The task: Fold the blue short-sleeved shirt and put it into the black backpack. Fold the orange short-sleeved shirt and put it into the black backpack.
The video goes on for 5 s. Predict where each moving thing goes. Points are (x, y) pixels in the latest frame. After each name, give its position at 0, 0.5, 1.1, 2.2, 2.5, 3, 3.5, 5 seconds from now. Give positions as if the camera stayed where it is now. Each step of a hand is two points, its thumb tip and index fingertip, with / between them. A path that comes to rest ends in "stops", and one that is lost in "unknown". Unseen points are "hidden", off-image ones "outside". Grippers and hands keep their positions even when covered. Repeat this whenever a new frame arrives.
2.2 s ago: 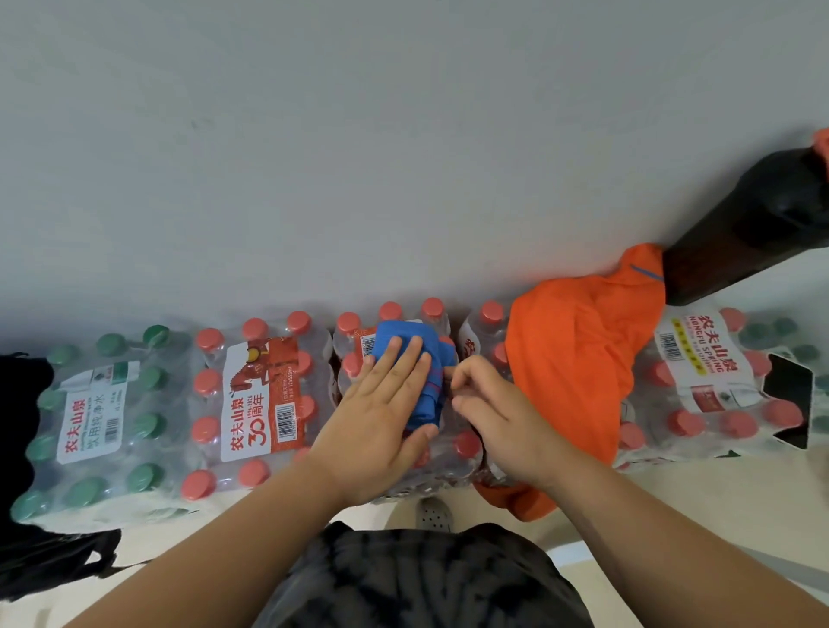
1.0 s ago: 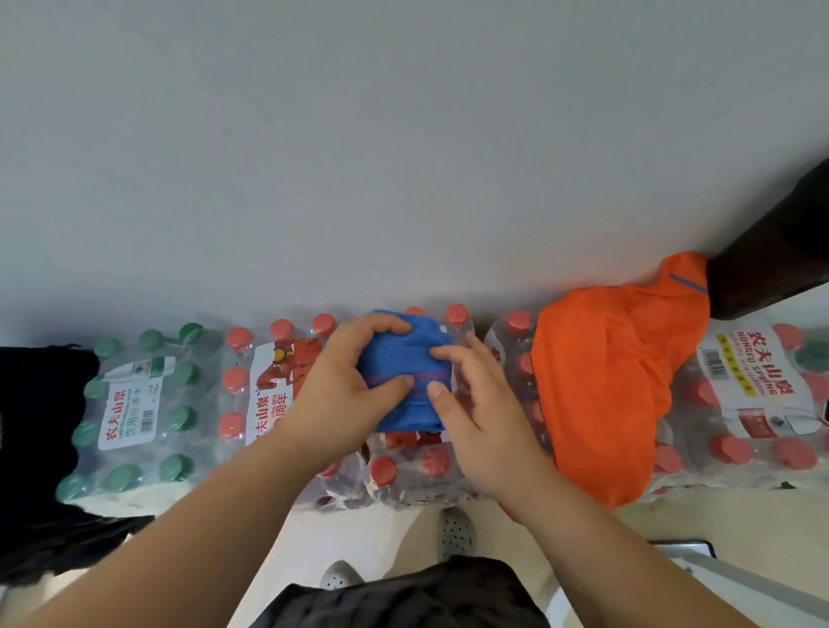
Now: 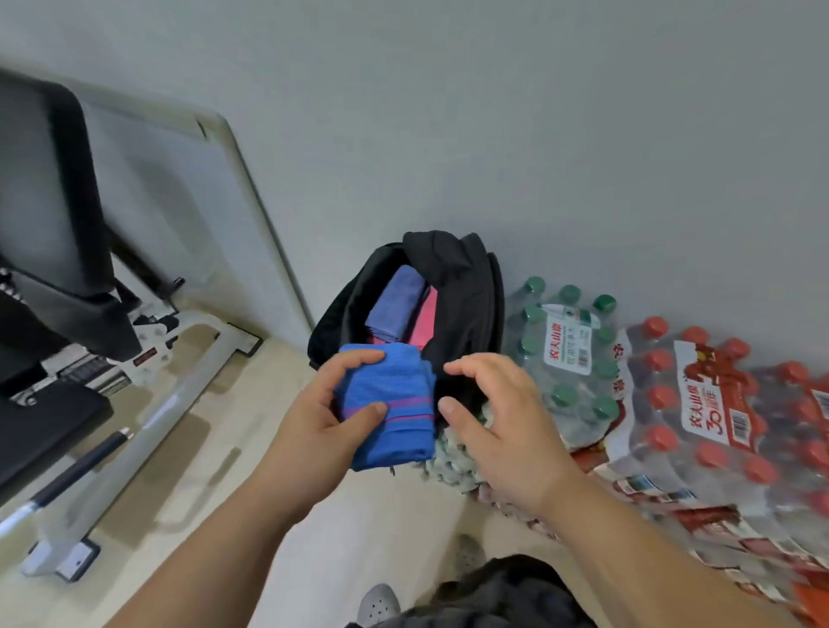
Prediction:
blue short-sleeved shirt: (389, 405) (367, 352) (417, 309) (427, 294) (428, 295) (433, 308) (433, 308) hidden
orange short-sleeved shirt: (813, 606) (813, 606) (813, 606) (813, 606) (813, 606) (813, 606) (813, 606) outside
black backpack: (421, 317) (413, 337) (427, 342) (426, 337) (423, 340) (417, 330) stops
left hand: (381, 403)/(383, 357) (367, 351)/(375, 319) (417, 309)/(432, 287) (416, 335)/(438, 307) (418, 333)/(440, 305) (428, 307)/(437, 274) (746, 493)/(750, 417) outside
right hand: (447, 398)/(444, 371) (440, 295)/(455, 260) (514, 304)/(513, 252) (505, 296)/(510, 248) (491, 298)/(503, 256) (486, 337)/(497, 291) (791, 559)/(822, 503) outside

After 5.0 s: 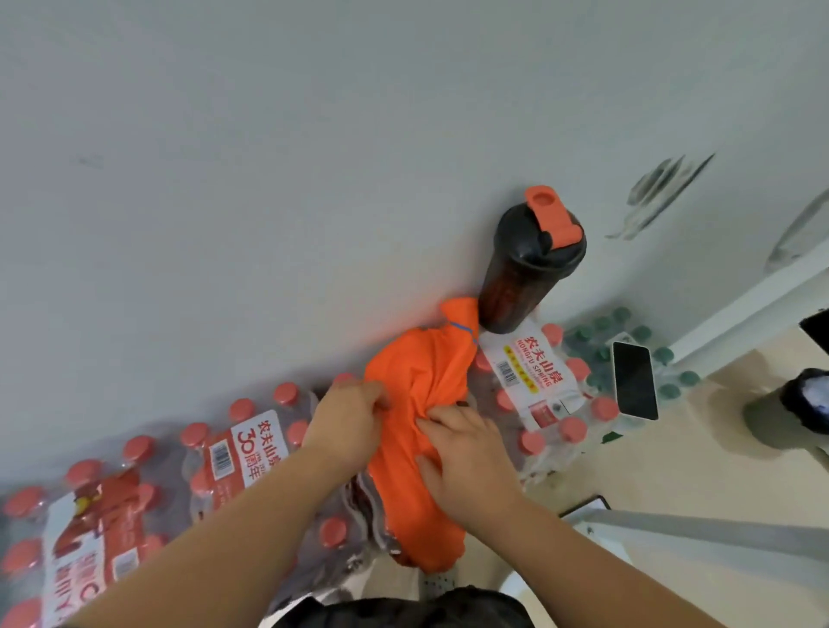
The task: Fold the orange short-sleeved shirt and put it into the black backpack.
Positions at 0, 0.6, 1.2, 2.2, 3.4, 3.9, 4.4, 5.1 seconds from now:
orange short-sleeved shirt: (414, 421) (290, 533) (228, 559) (212, 610) outside outside (167, 545) (167, 539)
left hand: (369, 418)/(387, 410) (184, 548)/(193, 539) (120, 577)/(128, 537) (132, 575)/(132, 571) outside outside (18, 475)/(6, 476) (221, 498)/(216, 429)
right hand: (419, 463)/(416, 430) (328, 521)/(342, 475) (322, 499)/(323, 483) (269, 525)/(267, 533) (251, 581)/(252, 595) (222, 514)/(275, 518) (240, 401)/(264, 408) (303, 427)/(294, 384)

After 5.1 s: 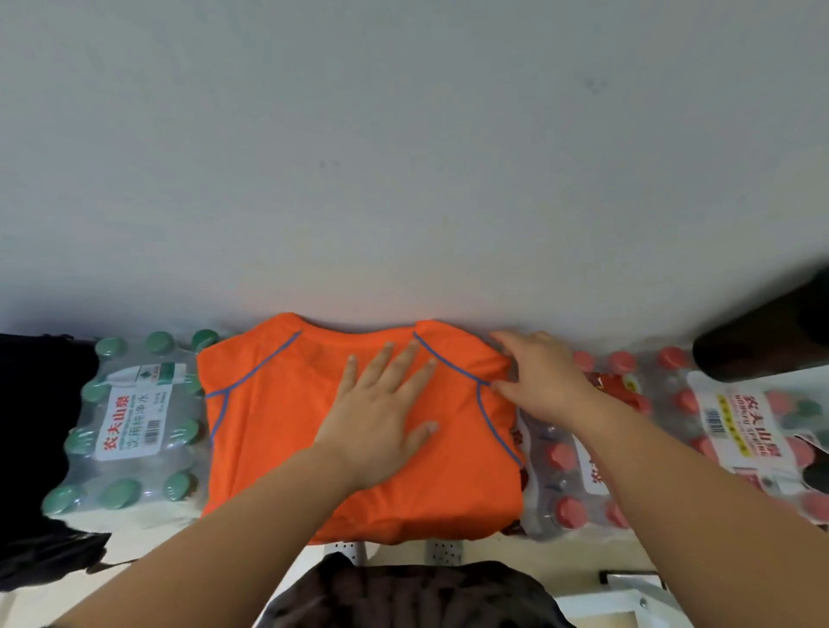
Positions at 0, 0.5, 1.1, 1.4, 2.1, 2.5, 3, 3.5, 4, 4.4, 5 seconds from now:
orange short-sleeved shirt: (363, 434) (364, 434) (367, 433) (366, 433) (353, 439) (342, 444) (349, 436) (350, 438) (338, 440) stops
left hand: (435, 422)/(432, 358) (475, 436)/(453, 358) (475, 434)/(453, 359) (474, 433)/(452, 358) (396, 452)/(397, 377) (352, 418)/(353, 359) (221, 379)/(204, 342) (223, 365)/(225, 370) (223, 349)/(192, 361) (183, 399)/(153, 389) (170, 436)/(186, 400)
right hand: (495, 388)/(491, 345) (519, 399)/(516, 380) (535, 414)/(543, 389) (548, 386)/(535, 371) (442, 410)/(450, 369) (386, 416)/(435, 356) (280, 431)/(309, 366) (278, 427)/(308, 362) (280, 426)/(309, 362) (262, 439)/(313, 360) (264, 441)/(312, 359)

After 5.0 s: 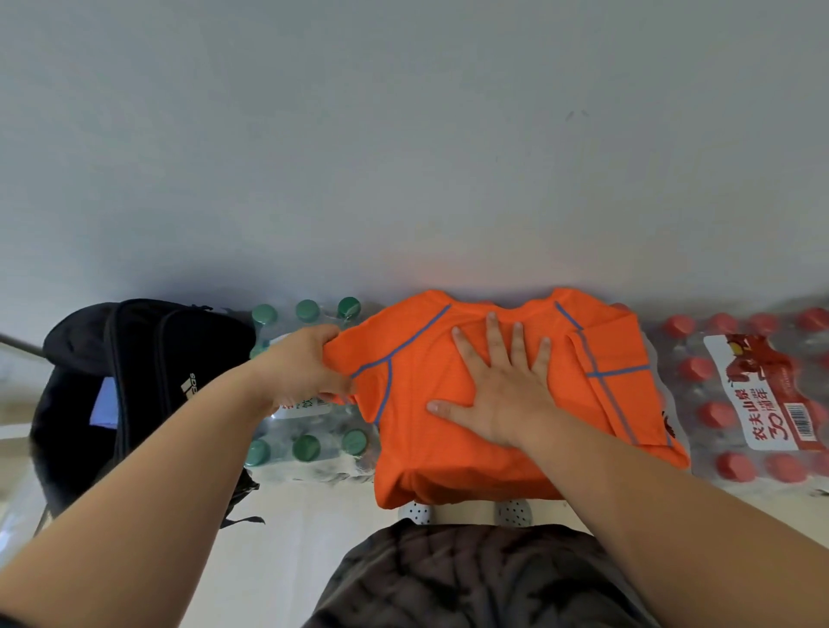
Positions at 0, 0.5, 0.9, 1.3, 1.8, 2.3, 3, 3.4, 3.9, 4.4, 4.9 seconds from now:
orange short-sleeved shirt: (508, 399) (507, 398) (511, 399) (523, 398) (528, 399) (521, 400) (522, 404) (526, 382) (526, 430) (518, 438) (519, 435)
left hand: (354, 395)/(356, 363) (355, 329)/(353, 342) (336, 375)/(345, 367) (399, 344)/(403, 329) (410, 331)/(420, 311) (428, 360)/(409, 307) (420, 351)/(406, 333) (411, 268)/(405, 263) (404, 384)/(410, 377) (421, 362)/(419, 340) (410, 358)/(418, 351)
right hand: (430, 401)/(460, 325) (432, 403)/(460, 325) (433, 402)/(460, 325) (441, 405)/(462, 325) (605, 340)/(611, 303) (590, 342)/(588, 311) (591, 348)/(600, 331) (624, 271)/(637, 269) (647, 391)/(636, 376) (604, 382)/(606, 350) (621, 370)/(628, 358)

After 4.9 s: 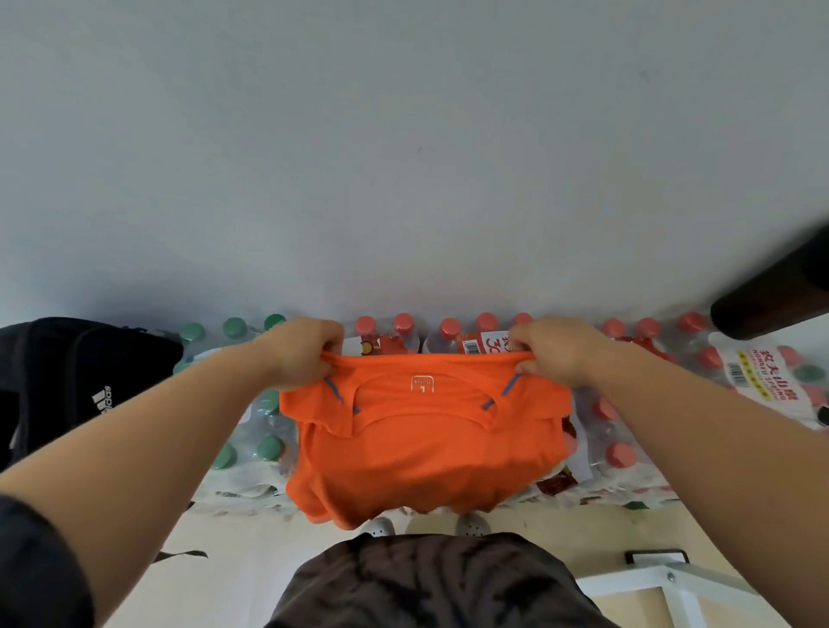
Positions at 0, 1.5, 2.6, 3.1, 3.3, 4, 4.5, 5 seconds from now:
orange short-sleeved shirt: (425, 434) (429, 422) (433, 375) (430, 378) (427, 378) (428, 382) (421, 387) (419, 388)
left hand: (325, 366)/(330, 358) (347, 382)/(341, 343) (303, 362)/(314, 348) (350, 352)/(341, 322) (351, 359)/(344, 313) (327, 407)/(321, 401) (347, 391)/(330, 350) (327, 406)/(330, 356)
right hand: (518, 371)/(523, 359) (501, 367)/(497, 321) (545, 348)/(535, 331) (504, 339)/(505, 321) (495, 337)/(487, 297) (528, 403)/(529, 385) (465, 383)/(476, 358) (443, 392)/(457, 343)

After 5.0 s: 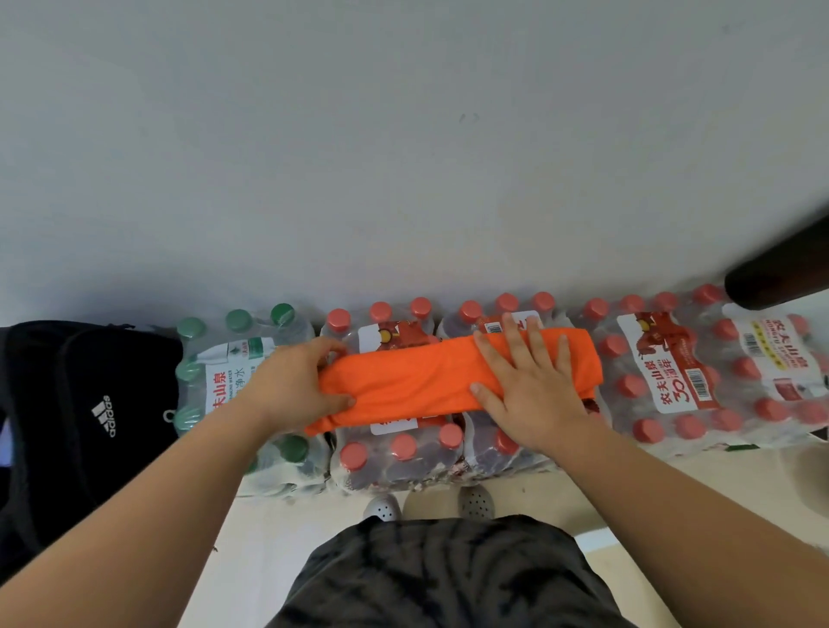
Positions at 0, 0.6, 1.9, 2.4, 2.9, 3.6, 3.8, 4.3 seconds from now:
orange short-sleeved shirt: (447, 377) (445, 380) (474, 371) (582, 373) (580, 362) (568, 367) (557, 367) (541, 369)
left hand: (352, 401)/(348, 348) (347, 404)/(325, 393) (388, 369)/(394, 354) (581, 342)/(594, 338) (589, 376)/(593, 310) (586, 380)/(552, 327) (511, 359)/(482, 314) (495, 372)/(484, 312)
right hand: (474, 380)/(482, 327) (444, 391)/(452, 343) (463, 397)/(462, 344) (632, 376)/(598, 333) (620, 377)/(587, 356) (614, 411)/(586, 350) (606, 412)/(575, 347) (576, 421)/(556, 360)

